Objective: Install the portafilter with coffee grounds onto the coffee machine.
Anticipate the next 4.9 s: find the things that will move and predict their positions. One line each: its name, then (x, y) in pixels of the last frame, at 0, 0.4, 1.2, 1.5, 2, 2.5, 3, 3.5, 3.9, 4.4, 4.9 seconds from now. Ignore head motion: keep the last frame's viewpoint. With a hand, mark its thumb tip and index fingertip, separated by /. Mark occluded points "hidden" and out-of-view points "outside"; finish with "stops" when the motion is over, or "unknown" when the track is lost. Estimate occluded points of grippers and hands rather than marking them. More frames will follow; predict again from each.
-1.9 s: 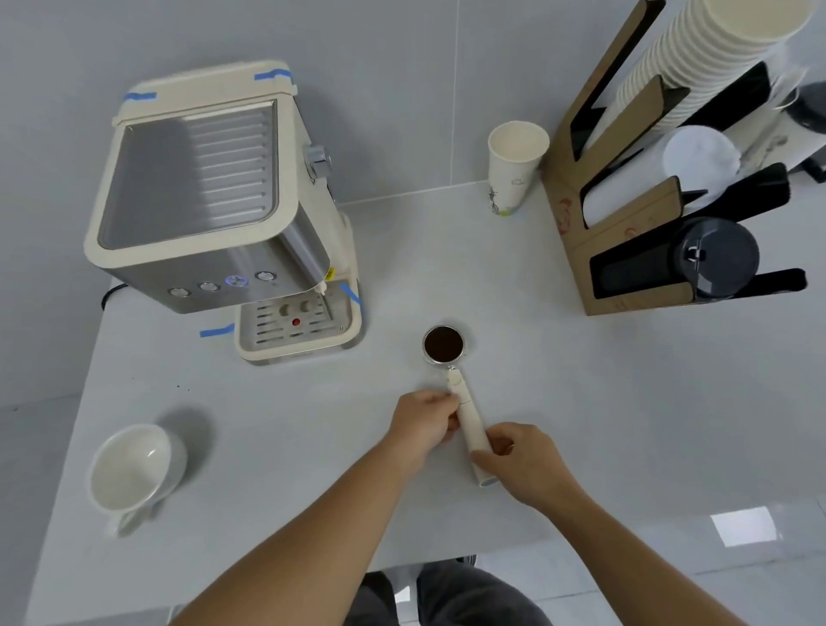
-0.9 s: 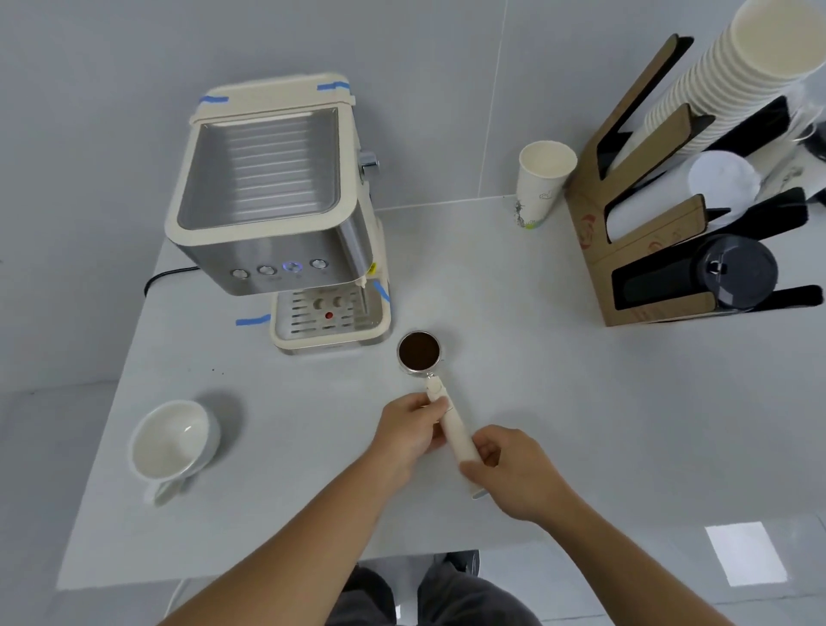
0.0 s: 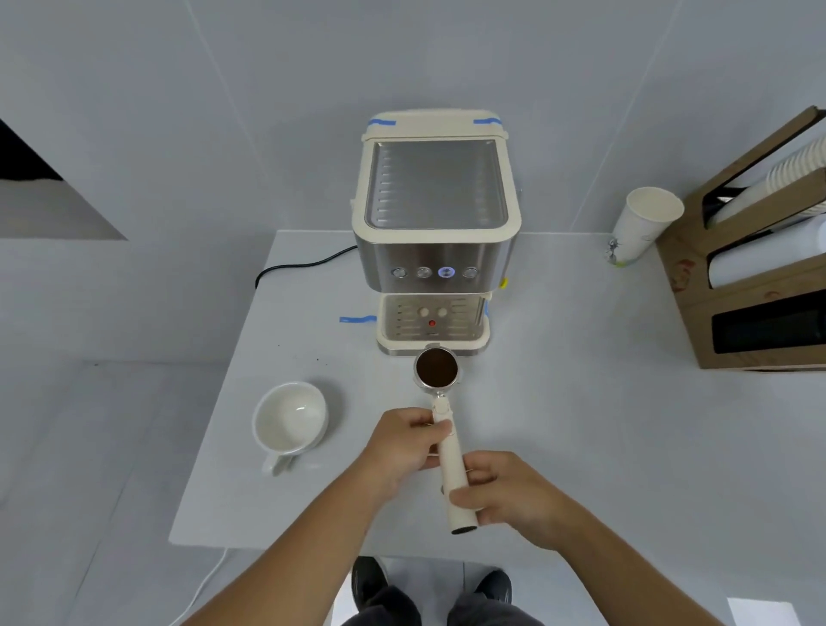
cream-handled portafilter: (447, 434) (436, 431) (431, 385) (429, 360) (427, 338) (426, 326) (403, 316) (380, 307) (367, 298) (369, 304) (359, 295)
left hand: (449, 424)/(451, 428) (441, 419)/(444, 420) (414, 356)/(420, 335) (427, 256)/(437, 233) (458, 217)/(473, 180) (460, 213)/(477, 168) stops
right hand: (452, 505)/(441, 482) (428, 488)/(421, 463) (417, 435)/(416, 404) (414, 405)/(414, 377) (409, 377)/(409, 356) (408, 364)/(405, 343) (373, 340)/(381, 322) (341, 310)/(361, 303) (335, 287)/(361, 283) (325, 299)/(351, 294) (323, 289)/(348, 287)

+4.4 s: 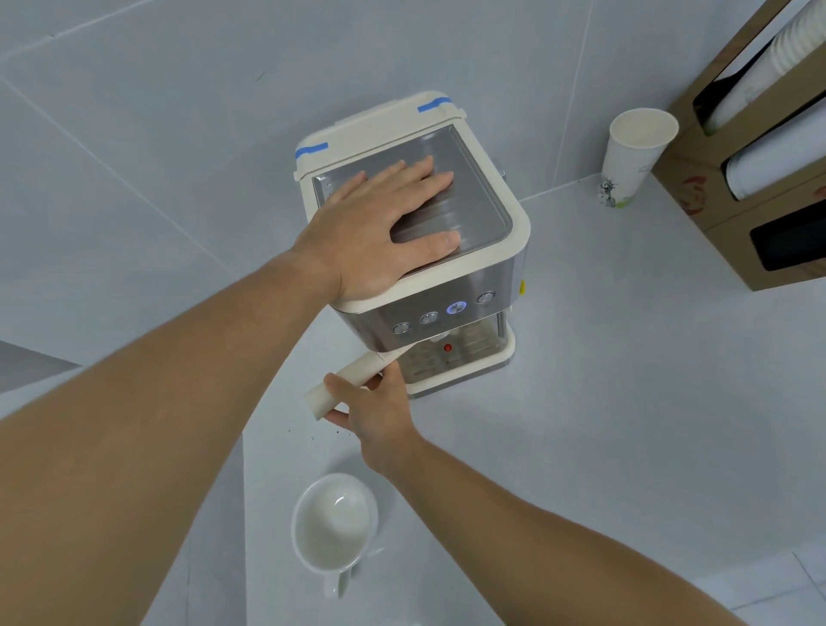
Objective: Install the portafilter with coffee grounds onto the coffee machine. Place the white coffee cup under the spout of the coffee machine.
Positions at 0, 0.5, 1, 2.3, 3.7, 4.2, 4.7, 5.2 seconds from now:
cream-handled portafilter: (374, 363) (358, 355) (360, 349) (422, 363) (457, 357) stops
left hand: (452, 233)/(448, 170) (454, 234)/(450, 171) (453, 234)/(448, 169) (458, 219)/(444, 166) (465, 215)/(448, 161) (452, 208)/(434, 177) (460, 285)/(463, 261) (337, 522)/(356, 508)
right hand: (322, 378)/(349, 358) (315, 366)/(342, 350) (327, 352)/(350, 331) (394, 408)/(399, 385) (444, 410)/(442, 386) (467, 396)/(448, 389) (491, 385)/(482, 377) (466, 436)/(442, 433)

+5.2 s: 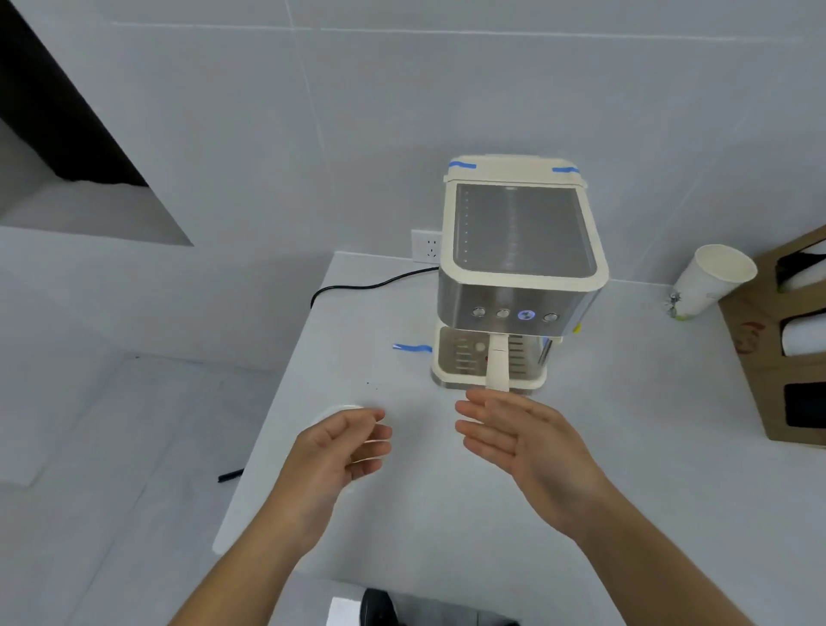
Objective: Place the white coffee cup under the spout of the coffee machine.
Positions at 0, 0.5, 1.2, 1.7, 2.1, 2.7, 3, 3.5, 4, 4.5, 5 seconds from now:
white ceramic coffee cup: (338, 413) (338, 413) (340, 443) (336, 444) (347, 442) (430, 450) (468, 452) (484, 412) (486, 365) (486, 357) (484, 352)
left hand: (367, 421)/(385, 417) (261, 489)/(275, 485) (304, 463)/(316, 459) (306, 459)/(319, 453) (318, 457)/(329, 444) (402, 461)/(413, 452) (437, 463)/(447, 456) (454, 415)/(461, 410) (456, 365)/(465, 369) (454, 365)/(461, 371) (448, 365)/(446, 369)
right hand: (486, 404)/(468, 396) (389, 433)/(382, 428) (376, 428)/(373, 424) (365, 439)/(360, 426) (379, 442)/(374, 429) (463, 456)/(457, 441) (501, 459)/(493, 444) (515, 421)/(511, 411) (511, 386)/(509, 374) (506, 384)/(507, 361) (504, 378)/(506, 367)

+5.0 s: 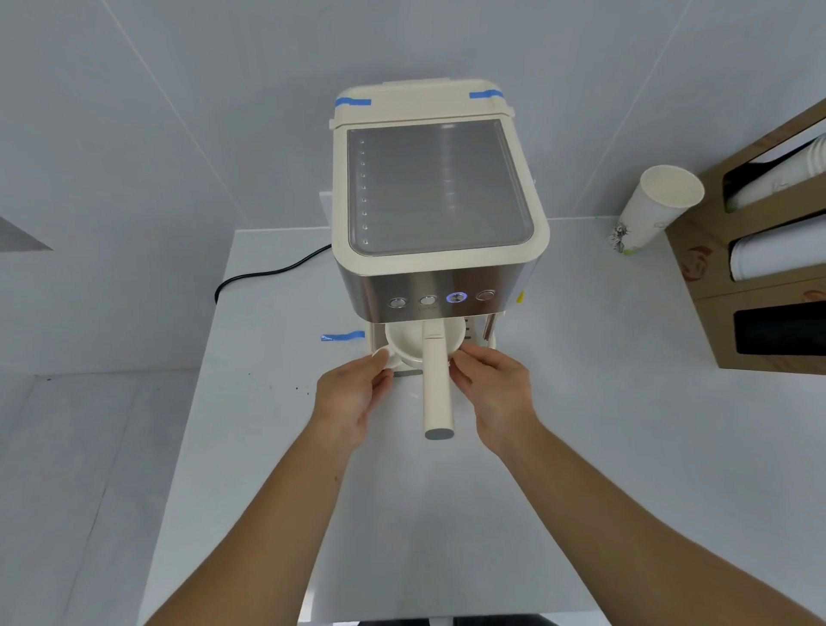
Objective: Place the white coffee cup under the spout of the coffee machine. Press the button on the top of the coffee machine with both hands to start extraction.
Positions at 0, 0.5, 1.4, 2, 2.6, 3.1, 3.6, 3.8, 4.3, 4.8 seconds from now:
left hand: (387, 354)/(387, 358) (393, 340)/(388, 346) (383, 350)/(392, 362) (361, 336)/(373, 329) (403, 260)/(403, 208) (412, 267)/(413, 203) (405, 258)/(413, 205) stops
right hand: (452, 360)/(453, 349) (460, 345)/(450, 334) (476, 346)/(463, 342) (562, 303)/(528, 302) (479, 248)/(467, 200) (462, 295)/(452, 229) (459, 298)/(458, 229) (457, 294)/(456, 226) (476, 257)/(459, 227) (474, 256)/(463, 219)

